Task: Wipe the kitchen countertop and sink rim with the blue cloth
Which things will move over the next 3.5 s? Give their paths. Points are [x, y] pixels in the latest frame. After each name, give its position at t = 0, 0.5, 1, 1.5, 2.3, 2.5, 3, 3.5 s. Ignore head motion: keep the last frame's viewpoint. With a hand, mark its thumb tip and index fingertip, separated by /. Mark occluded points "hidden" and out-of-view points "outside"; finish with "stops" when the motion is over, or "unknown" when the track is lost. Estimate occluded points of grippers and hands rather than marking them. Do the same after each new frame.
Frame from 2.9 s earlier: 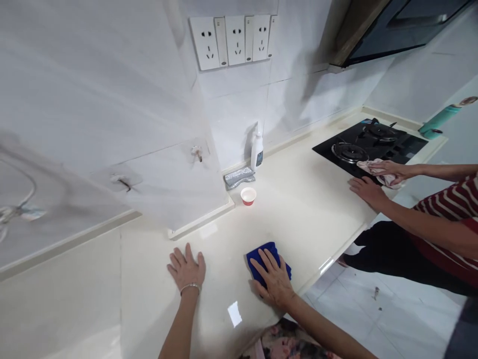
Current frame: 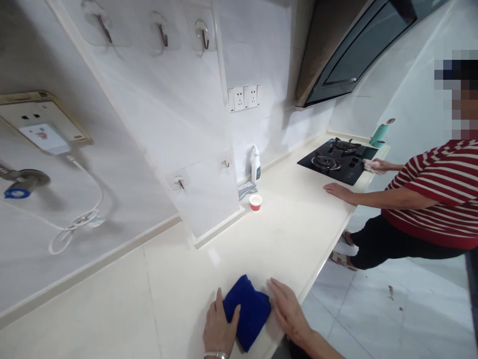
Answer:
blue cloth: [246, 311] [250, 297] [240, 227] [233, 219] [233, 222] [224, 228] [205, 242] [185, 277]
left hand: [234, 306]/[221, 293] [242, 284]/[239, 283] [234, 225]/[231, 223] [237, 224]/[233, 215] [232, 229]/[234, 216] [223, 235]/[226, 221] [203, 249]/[205, 235] [180, 276]/[172, 270]
right hand: [276, 303]/[269, 285] [300, 271]/[293, 267] [299, 272]/[291, 266] [297, 274]/[290, 267] [301, 276]/[293, 270] stops

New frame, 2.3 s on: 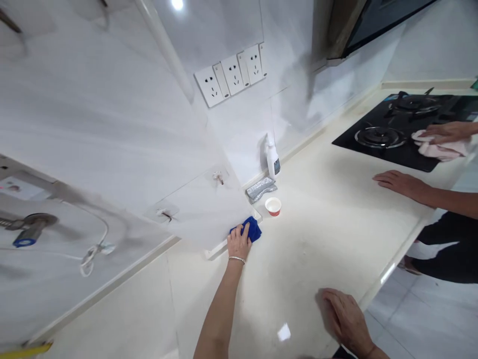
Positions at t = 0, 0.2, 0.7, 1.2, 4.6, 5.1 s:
blue cloth: [247, 231] [237, 238] [218, 255] [202, 289] [194, 233] [205, 288]
left hand: [247, 239]/[248, 223] [236, 246]/[239, 230] [216, 263]/[218, 246] [196, 289]/[190, 280] [194, 244]/[200, 229] [202, 307]/[218, 283]

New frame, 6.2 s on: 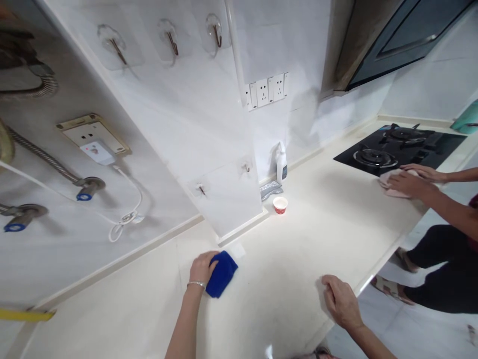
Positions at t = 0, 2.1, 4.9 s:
blue cloth: [221, 273] hidden [333, 277]
right hand: [329, 291]/[323, 285] [330, 288]/[321, 280] [321, 288]/[312, 262]

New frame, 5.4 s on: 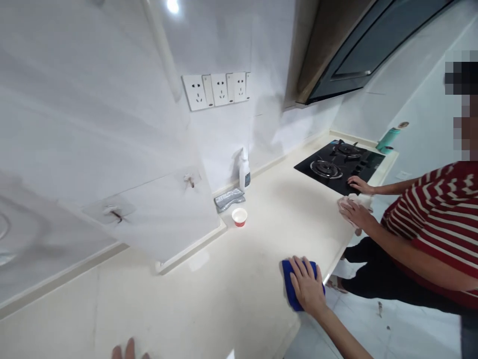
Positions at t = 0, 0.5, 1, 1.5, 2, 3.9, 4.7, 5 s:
blue cloth: [301, 284] [266, 254] [224, 258] [183, 309] [212, 271] [271, 296] [296, 278] [300, 255]
right hand: [292, 275]/[288, 258] [258, 245]/[265, 234] [214, 250]/[222, 239] [169, 342]/[168, 306] [214, 269]/[213, 258] [272, 297]/[266, 283] [286, 277]/[282, 258] [284, 247]/[292, 236]

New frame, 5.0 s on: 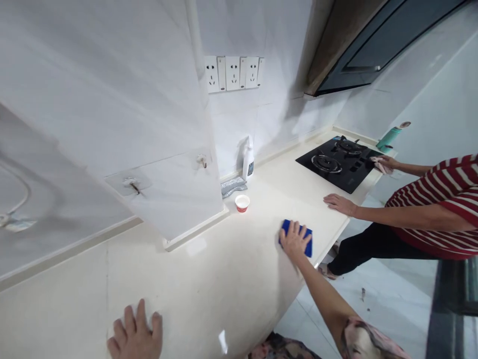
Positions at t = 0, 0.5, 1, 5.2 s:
blue cloth: [297, 238] [245, 293] [316, 240] [229, 267]
right hand: [283, 231]/[290, 222] [234, 319]/[227, 286] [308, 241]/[308, 228] [214, 284]/[213, 259]

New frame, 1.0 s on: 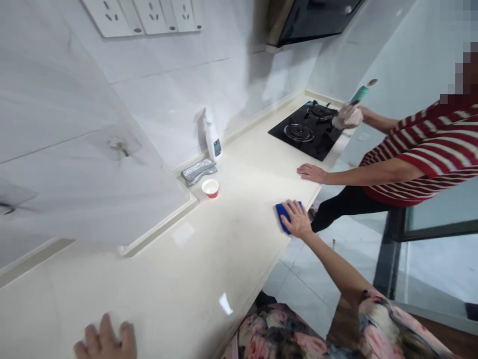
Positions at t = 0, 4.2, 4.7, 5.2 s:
blue cloth: [291, 216] [202, 263] [227, 272] [232, 275]
right hand: [283, 219]/[283, 206] [185, 285]/[182, 259] [212, 299]/[206, 268] [217, 295]/[211, 269]

